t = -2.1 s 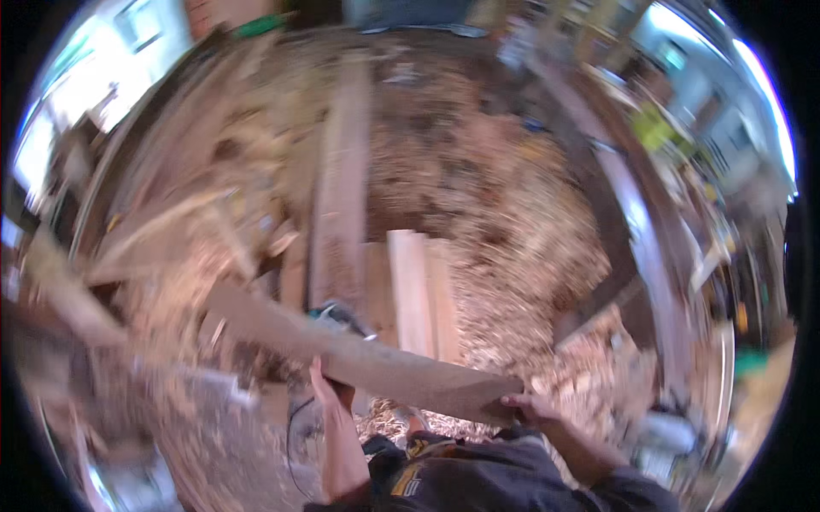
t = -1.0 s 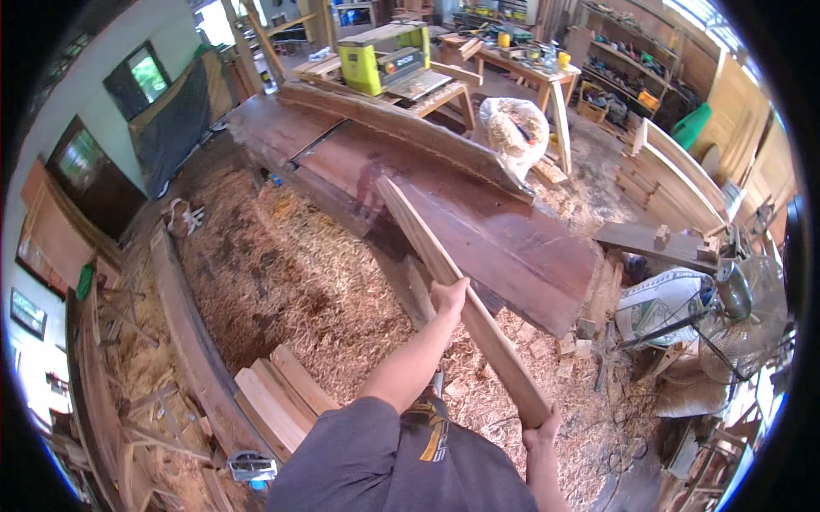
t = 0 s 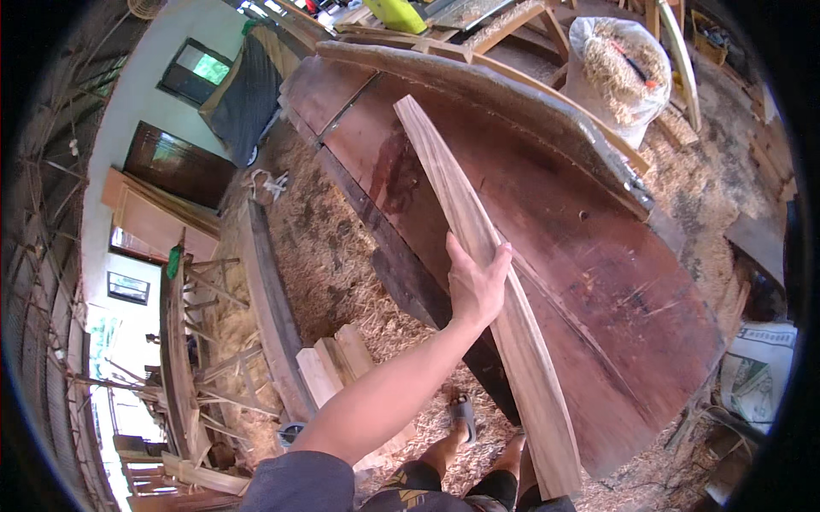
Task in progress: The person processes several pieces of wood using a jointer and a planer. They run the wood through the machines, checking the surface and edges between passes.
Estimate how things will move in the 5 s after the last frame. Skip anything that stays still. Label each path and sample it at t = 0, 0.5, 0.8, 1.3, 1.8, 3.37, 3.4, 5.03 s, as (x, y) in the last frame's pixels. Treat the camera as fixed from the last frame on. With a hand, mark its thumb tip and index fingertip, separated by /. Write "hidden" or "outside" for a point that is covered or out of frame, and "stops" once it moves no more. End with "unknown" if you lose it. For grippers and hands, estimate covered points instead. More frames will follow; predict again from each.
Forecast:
long wooden plank: (495, 275) (498, 269) (499, 266) (501, 267) (506, 264) (500, 302) (502, 303) (565, 234)
right hand: (535, 404)/(537, 398) (541, 403)/(543, 398) (541, 405)/(544, 399) (542, 403)/(546, 397) (542, 402)/(548, 395) (528, 393)/(536, 386) (527, 393)/(536, 386) (597, 449)/(652, 398)

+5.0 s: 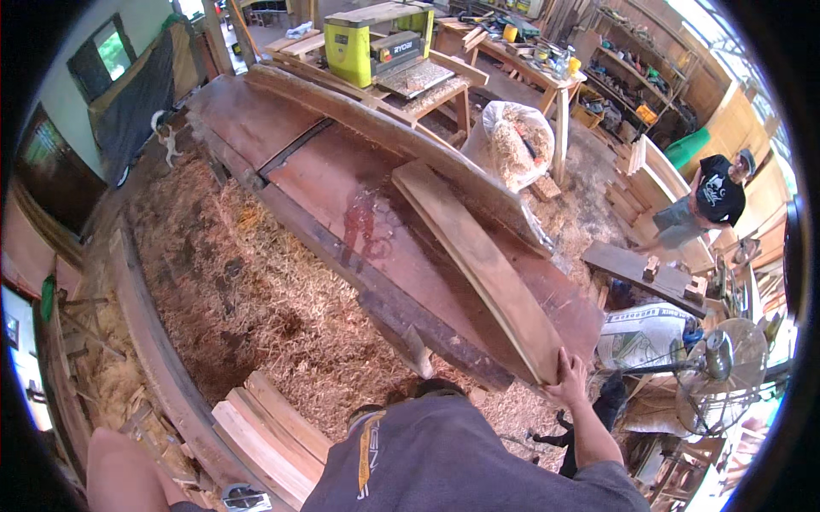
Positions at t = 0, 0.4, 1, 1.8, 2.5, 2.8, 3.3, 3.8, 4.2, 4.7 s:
long wooden plank: (484, 266) (465, 232) (426, 192) (419, 182) (405, 177) (396, 170) (376, 154) (322, 127) (300, 109) (285, 104)
right hand: (544, 391)/(567, 349) (538, 334)/(548, 301) (513, 263)/(512, 242) (505, 257)/(501, 240) (473, 235)/(472, 222) (468, 234)/(468, 221) (430, 204)/(428, 193) (361, 160)/(361, 150) (321, 134)/(322, 124) (306, 126)/(308, 117)

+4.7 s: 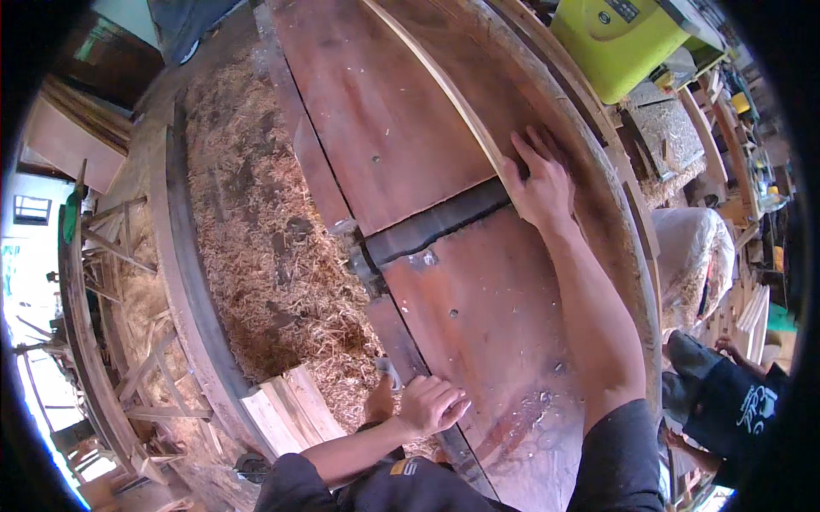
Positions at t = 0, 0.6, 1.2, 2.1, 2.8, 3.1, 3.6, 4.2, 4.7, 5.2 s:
long wooden plank: (477, 74) (450, 44) (387, 42) (573, 440) (604, 393) (597, 382) (594, 358) (595, 328) (557, 218) (503, 105)
left hand: (469, 400)/(459, 398) (472, 398)/(465, 396) (481, 390)/(470, 388) (559, 477)/(546, 471) (612, 388)/(610, 359) (611, 374)/(606, 344) (609, 345)/(601, 310) (598, 289)/(586, 248) (535, 131)/(510, 91) (491, 55)/(463, 29)
right hand: (511, 160)/(519, 134) (492, 126)/(497, 102) (476, 125)/(469, 111) outside (593, 485)/(605, 474) (592, 477)/(603, 468) (594, 462)/(603, 450) (590, 437)/(600, 423) (576, 327)/(584, 303) (535, 196)/(538, 170)

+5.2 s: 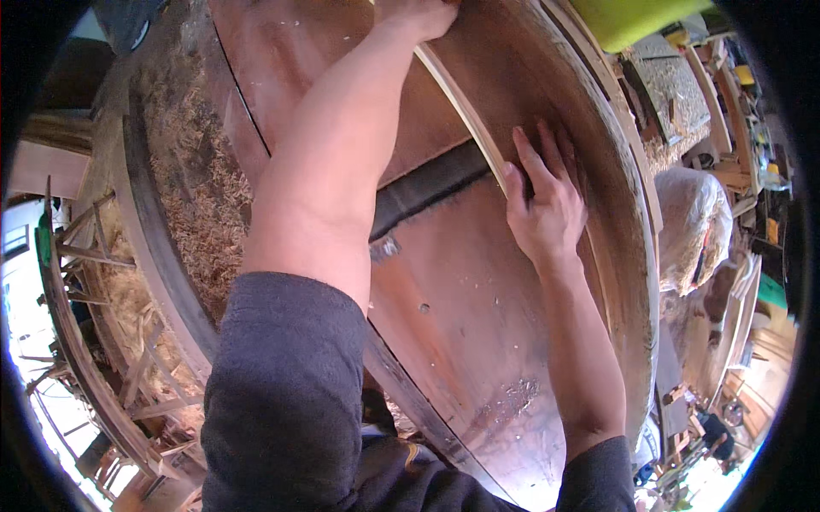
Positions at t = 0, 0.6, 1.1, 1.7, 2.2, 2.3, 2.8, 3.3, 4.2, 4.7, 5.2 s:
long wooden plank: (471, 51) (465, 39) (450, 21) (450, 17) outside outside (301, 147) (531, 428) (591, 377) (589, 379) (588, 364)
left hand: outside (263, 68)/(235, 66) (257, 84)/(226, 81) (272, 131)/(244, 117) (464, 399)/(453, 384) (463, 396)/(450, 385) (389, 314)/(420, 294) (520, 457)/(526, 424) (607, 367)/(603, 344) (608, 370)/(605, 346) (597, 330)/(592, 300)
right hand: (515, 167)/(520, 133) (498, 124)/(503, 91) (490, 104)/(494, 72) (481, 84)/(488, 54) (388, 31)/outside (369, 46)/outside (522, 362)/(446, 312) outside/(537, 497) (584, 457)/(599, 445) (586, 459)/(598, 449) (584, 445)/(597, 435)

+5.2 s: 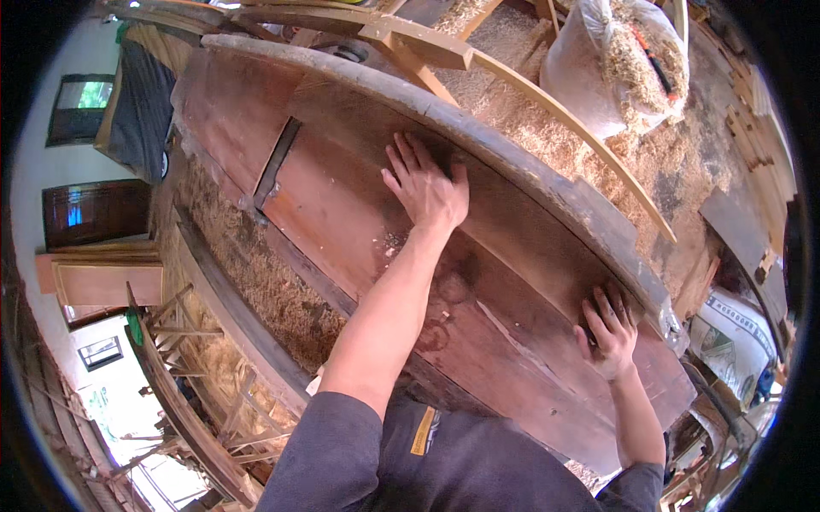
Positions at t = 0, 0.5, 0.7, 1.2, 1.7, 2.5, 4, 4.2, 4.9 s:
long wooden plank: (459, 195) (439, 171) (425, 157) (399, 131) (358, 113) (296, 84) (271, 83) (263, 85) (216, 127)
left hand: (458, 162)/(409, 138) (440, 141)/(386, 120) (430, 131)/(378, 114) (391, 107)/(346, 95) (340, 83)/(305, 75) (274, 57)/(256, 55) (245, 118)/(235, 118) (230, 156)/(220, 159) (229, 155)/(225, 153)
right hand: (582, 327)/(590, 304) (572, 309)/(575, 283) (566, 299)/(567, 273) (528, 264)/(527, 236) (451, 204)/(448, 177) (316, 116)/(312, 98) (277, 95)/(279, 76) (268, 92)/(268, 74) (235, 126)/(245, 142)

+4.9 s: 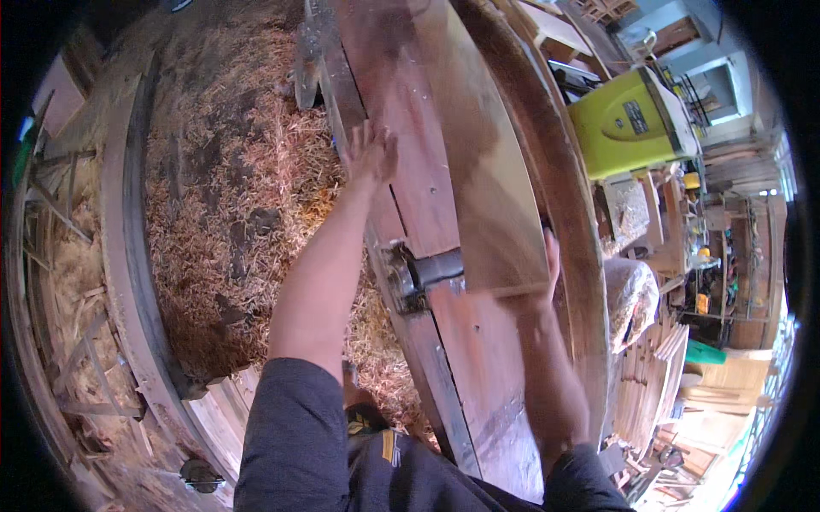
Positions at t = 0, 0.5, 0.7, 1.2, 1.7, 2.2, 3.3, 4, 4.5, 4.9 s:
long wooden plank: (487, 147) (530, 374) (540, 425) (521, 444) (530, 421) outside (511, 461) (532, 441) (567, 416) (558, 389)
left hand: (394, 140)/(377, 121) (520, 362)/(534, 350) (528, 444)/(533, 431) (528, 454)/(555, 425) (516, 397)/(552, 383) outside (534, 391)/(550, 366) (552, 364)/(552, 338) (573, 378)/(573, 355) (577, 357)/(576, 332)
right hand: (550, 231)/(503, 219) outside/(526, 471) outside outside/(511, 510) (490, 510)/(517, 492) outside (544, 460)/(555, 452) (514, 494)/(530, 484) (550, 484)/(561, 474) unknown

